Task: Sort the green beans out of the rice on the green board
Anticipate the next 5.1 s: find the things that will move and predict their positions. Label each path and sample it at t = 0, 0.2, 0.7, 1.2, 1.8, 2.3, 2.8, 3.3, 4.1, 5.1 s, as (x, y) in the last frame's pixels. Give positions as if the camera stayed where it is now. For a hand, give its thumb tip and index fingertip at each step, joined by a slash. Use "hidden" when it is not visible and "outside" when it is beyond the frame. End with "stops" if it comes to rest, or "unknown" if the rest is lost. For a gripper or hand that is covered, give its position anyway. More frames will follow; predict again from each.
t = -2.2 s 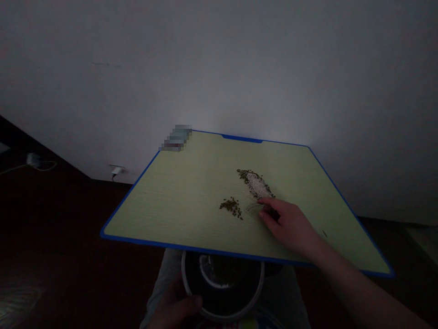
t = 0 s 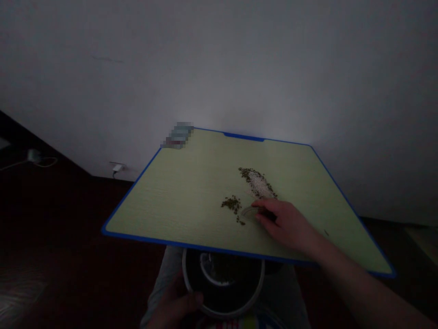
small clear plastic scraper: (250, 215) (247, 213) (246, 215) (256, 211) (258, 209) (257, 205) (252, 205) (251, 200) (253, 203) (252, 214)
right hand: (258, 214)/(249, 208) (257, 213)/(248, 206) (255, 216)/(247, 208) (263, 213)/(256, 203) (264, 211)/(258, 202) (263, 208)/(257, 199) (259, 208)/(253, 198) (259, 201)/(252, 194) (261, 204)/(254, 196) (262, 214)/(252, 207)

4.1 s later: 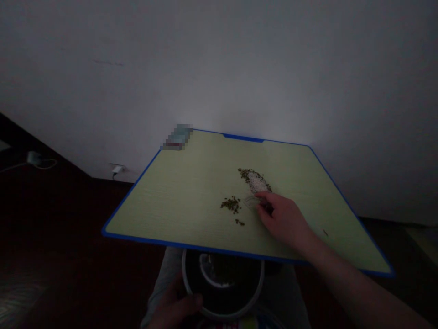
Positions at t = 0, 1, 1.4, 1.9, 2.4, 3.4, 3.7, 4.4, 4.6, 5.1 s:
small clear plastic scraper: (253, 204) (252, 215) (251, 211) (251, 212) (254, 206) (255, 203) (253, 198) (250, 205) (251, 200) (247, 199)
right hand: (260, 205)/(254, 197) (261, 214)/(252, 208) (260, 213)/(251, 206) (259, 214)/(252, 206) (262, 209)/(255, 199) (262, 206)/(255, 198) (260, 201)/(255, 193) (259, 206)/(252, 198) (258, 203)/(253, 195) (255, 200)/(247, 193)

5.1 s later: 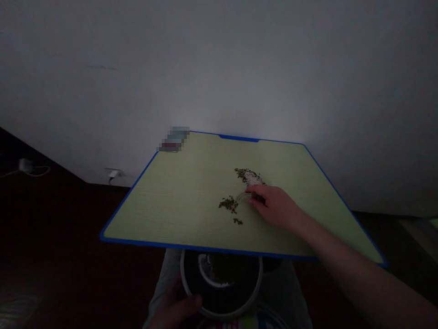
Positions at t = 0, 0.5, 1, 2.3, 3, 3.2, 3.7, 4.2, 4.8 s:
small clear plastic scraper: (244, 198) (248, 209) (242, 212) (248, 221) (226, 239) (228, 242) (242, 218) (248, 201) (243, 216)
right hand: (252, 199)/(245, 192) (256, 209)/(247, 202) (252, 212)/(243, 204) (256, 221)/(248, 214) (234, 241)/(222, 234) (239, 244)/(227, 236) (251, 221)/(243, 211) (255, 204)/(249, 195) (251, 219)/(243, 209)

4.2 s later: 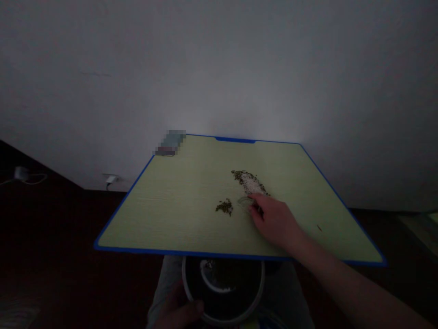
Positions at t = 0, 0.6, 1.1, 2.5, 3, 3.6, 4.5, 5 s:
small clear plastic scraper: (246, 203) (241, 219) (249, 212) (245, 214) (247, 209) (237, 213) (237, 224) (253, 209)
right hand: (254, 206)/(247, 197) (249, 222)/(241, 212) (257, 215)/(250, 206) (255, 214)/(245, 207) (255, 212)/(247, 203) (246, 214)/(237, 206) (245, 228)/(237, 220) (259, 212)/(254, 203)

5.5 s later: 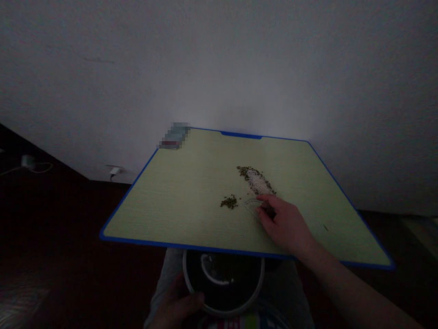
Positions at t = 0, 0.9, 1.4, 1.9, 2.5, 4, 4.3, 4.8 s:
small clear plastic scraper: (255, 205) (259, 196) (259, 194) (257, 194) (248, 200) (248, 212) (246, 209) (250, 206)
right hand: (260, 208)/(255, 198) (264, 199)/(261, 191) (263, 198)/(260, 190) (261, 197)/(257, 189) (256, 201)/(248, 194) (258, 214)/(250, 207) (256, 211)/(247, 203) (258, 209)/(250, 199)

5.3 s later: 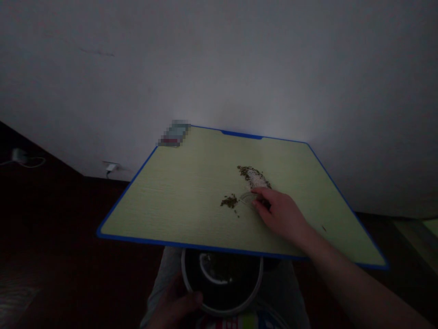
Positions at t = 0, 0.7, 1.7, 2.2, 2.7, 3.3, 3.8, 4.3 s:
small clear plastic scraper: (249, 199) (248, 211) (255, 209) (248, 200) (255, 214) (249, 209) (245, 207) (255, 203)
right hand: (258, 201)/(251, 193) (257, 213)/(249, 204) (262, 213)/(256, 203) (257, 202)/(248, 193) (264, 215)/(255, 206) (258, 211)/(249, 203) (254, 210)/(245, 202) (262, 206)/(255, 196)

